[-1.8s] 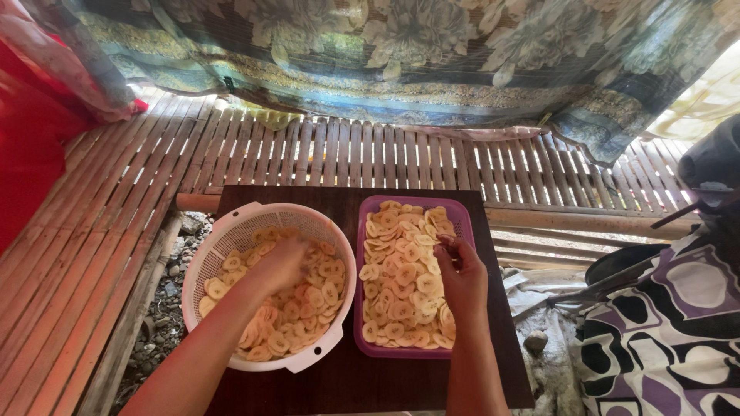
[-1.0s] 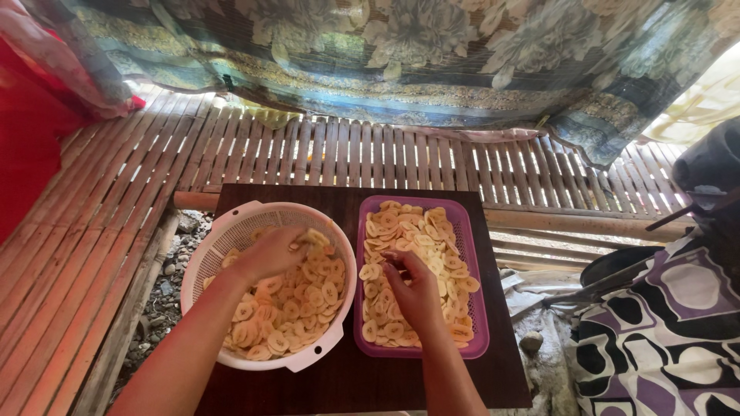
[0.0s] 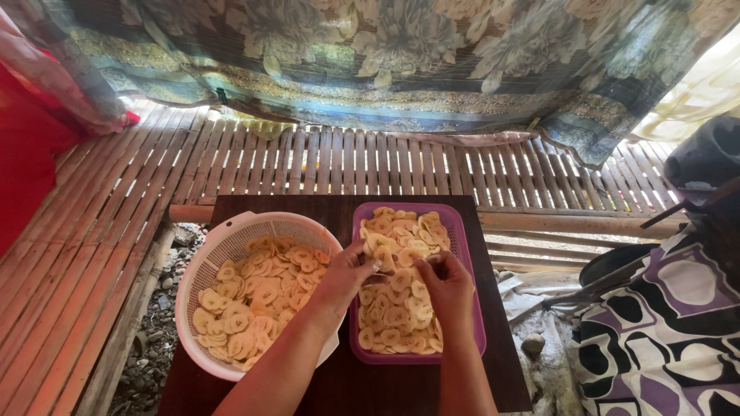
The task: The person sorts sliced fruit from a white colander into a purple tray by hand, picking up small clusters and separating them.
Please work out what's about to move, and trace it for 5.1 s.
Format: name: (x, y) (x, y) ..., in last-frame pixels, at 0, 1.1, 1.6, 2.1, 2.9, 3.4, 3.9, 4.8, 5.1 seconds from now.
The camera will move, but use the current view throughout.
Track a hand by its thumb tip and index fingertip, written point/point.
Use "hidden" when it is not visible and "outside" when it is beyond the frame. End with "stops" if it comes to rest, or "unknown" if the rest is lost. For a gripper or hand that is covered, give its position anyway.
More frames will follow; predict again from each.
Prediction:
cluster of pale banana slices: (380, 255) (380, 248) (378, 249) (377, 249) (378, 251) (374, 255) (362, 241) (368, 238) (368, 245)
left hand: (378, 259)/(388, 252) (377, 257)/(384, 248) (377, 256)/(383, 243) (379, 258)/(384, 244) (376, 255)/(385, 252) (374, 253)/(386, 259) (354, 240)/(369, 241) (359, 242)/(374, 243) (362, 247)/(375, 246)
right hand: (418, 262)/(424, 267) (393, 258)/(396, 242) (402, 259)/(407, 244) (414, 252)/(413, 250) (390, 261)/(389, 243) (385, 265)/(381, 247) (381, 236)/(383, 217) (374, 252)/(378, 231) (386, 247)/(379, 229)

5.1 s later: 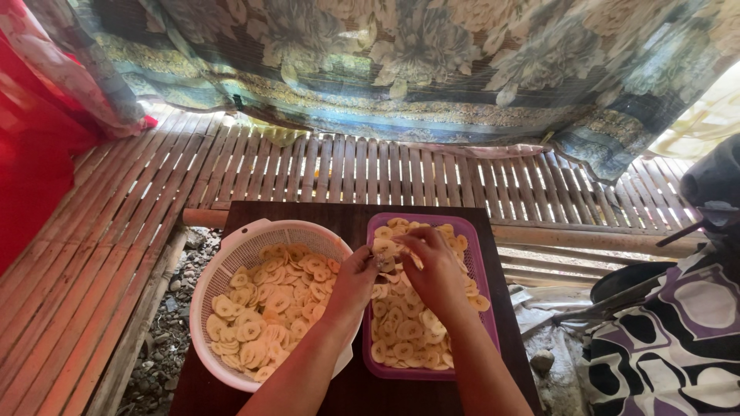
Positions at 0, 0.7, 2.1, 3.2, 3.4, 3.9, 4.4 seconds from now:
small stack of banana slices: hidden hidden hidden (340, 287) (333, 285) (329, 271) (392, 276)
left hand: (379, 255)/(393, 254) (388, 257)/(395, 263) (357, 256)/(361, 235) (337, 300)/(330, 275) (331, 298)/(328, 273) (324, 269)/(330, 250) (386, 289)/(401, 247)
right hand: (404, 256)/(398, 237) (411, 234)/(409, 224) (407, 236)/(404, 232) (408, 251)/(402, 247) (407, 252)/(402, 248) (380, 274)/(375, 261) (402, 289)/(395, 276)

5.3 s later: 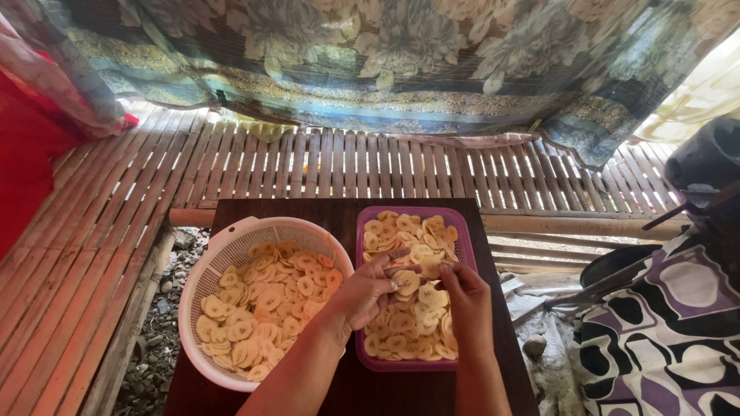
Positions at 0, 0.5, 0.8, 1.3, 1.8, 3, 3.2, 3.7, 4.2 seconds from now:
small stack of banana slices: (405, 282) (400, 279) (402, 280) (394, 273) (380, 253) hidden hidden hidden hidden
thick clump of banana slices: hidden hidden hidden hidden hidden hidden hidden (330, 314) (306, 269)
left hand: (398, 280)/(406, 251) (393, 277)/(404, 246) (392, 275)/(403, 248) (388, 267)/(398, 240) (371, 255)/(377, 228) (351, 236)/(349, 205) (328, 273)/(328, 263) (330, 325)/(322, 305) (309, 278)/(303, 254)
right hand: (442, 269)/(436, 267) (408, 294)/(405, 279) (435, 271)/(433, 263) (405, 291)/(401, 273) (432, 226)/(430, 215) (397, 242)/(398, 233) (421, 242)/(422, 231) (417, 272)/(415, 261) (399, 284)/(396, 276)

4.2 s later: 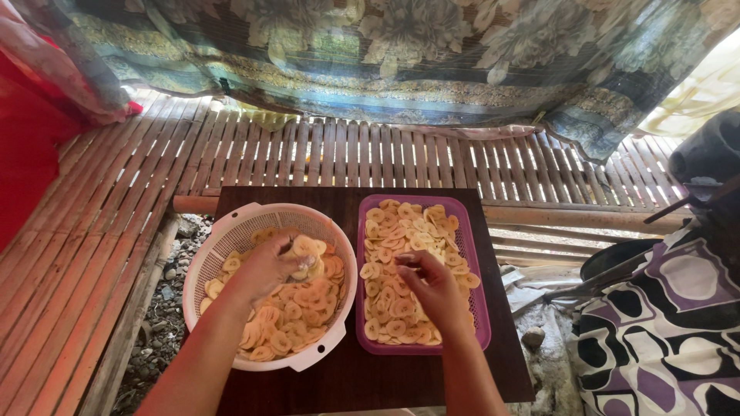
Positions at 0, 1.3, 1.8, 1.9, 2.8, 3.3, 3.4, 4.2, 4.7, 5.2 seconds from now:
thick clump of banana slices: (306, 254) (403, 264) (394, 259) (393, 260) (398, 251) (400, 252) (402, 248) (404, 249) (400, 247) (398, 247)
left hand: (310, 263)/(304, 240) (412, 269)/(415, 257) (382, 239)/(402, 243) (380, 239)/(401, 243) (390, 247)/(405, 232) (387, 247)/(404, 232) (386, 245)/(402, 230) (391, 248)/(402, 232) (396, 250)/(404, 232) (391, 253)/(401, 227)
right hand: (399, 271)/(396, 263) (410, 260)/(414, 253) (406, 270)/(407, 258) (396, 270)/(402, 253) (403, 261)/(408, 245) (404, 268)/(409, 260) (408, 276)/(409, 271) (416, 272)/(418, 261) (408, 262)/(412, 242) (437, 235)/(434, 226)

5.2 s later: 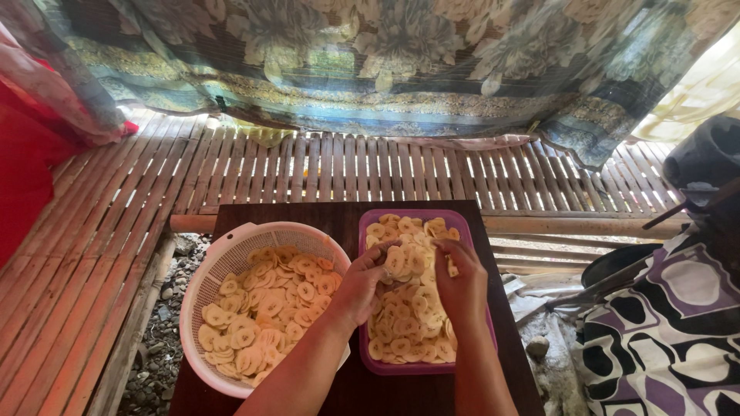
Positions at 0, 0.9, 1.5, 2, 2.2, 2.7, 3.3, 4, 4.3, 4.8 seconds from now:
thick clump of banana slices: (399, 262) (399, 261) (396, 263) (389, 259) (394, 263) (418, 275) (396, 275) (408, 280) (404, 275) (399, 277)
left hand: (392, 268)/(401, 242) (390, 277)/(400, 239) (388, 271)/(399, 240) (381, 260)/(388, 236) (385, 263)/(394, 240) (413, 277)/(415, 270) (406, 271)/(405, 270) (413, 280)/(411, 279) (399, 266)/(408, 262) (389, 260)/(402, 244)
right hand: (437, 249)/(435, 240) (423, 273)/(426, 270) (421, 254)/(424, 249) (424, 292)/(427, 269) (432, 275)/(434, 264) (428, 265)/(430, 252) (446, 272)/(450, 262) (459, 272)/(461, 264) (420, 288)/(420, 272) (407, 291)/(413, 283)

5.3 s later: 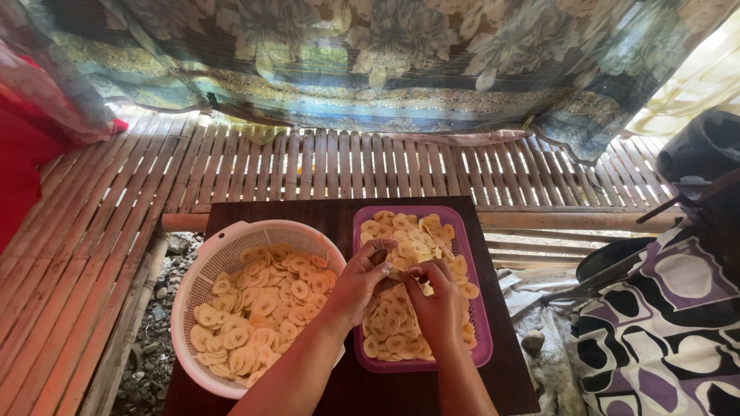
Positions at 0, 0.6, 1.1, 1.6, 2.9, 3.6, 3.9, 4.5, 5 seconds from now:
thick clump of banana slices: (395, 269) (398, 268) (398, 266) (402, 272) (398, 268) (396, 267) (391, 252) (393, 254) (395, 258)
left hand: (388, 260)/(396, 243) (391, 268)/(399, 249) (390, 264)/(398, 248) (399, 264)/(404, 263) (395, 273)/(403, 255) (390, 268)/(398, 247) (381, 257)/(384, 236) (389, 268)/(389, 235) (389, 270)/(394, 237)
right hand: (405, 276)/(412, 271) (410, 265)/(411, 251) (435, 254)/(433, 244) (418, 266)/(417, 255) (402, 276)/(408, 259) (406, 274)/(416, 267) (415, 276)/(414, 264) (399, 269)/(405, 248) (413, 252)/(411, 243)

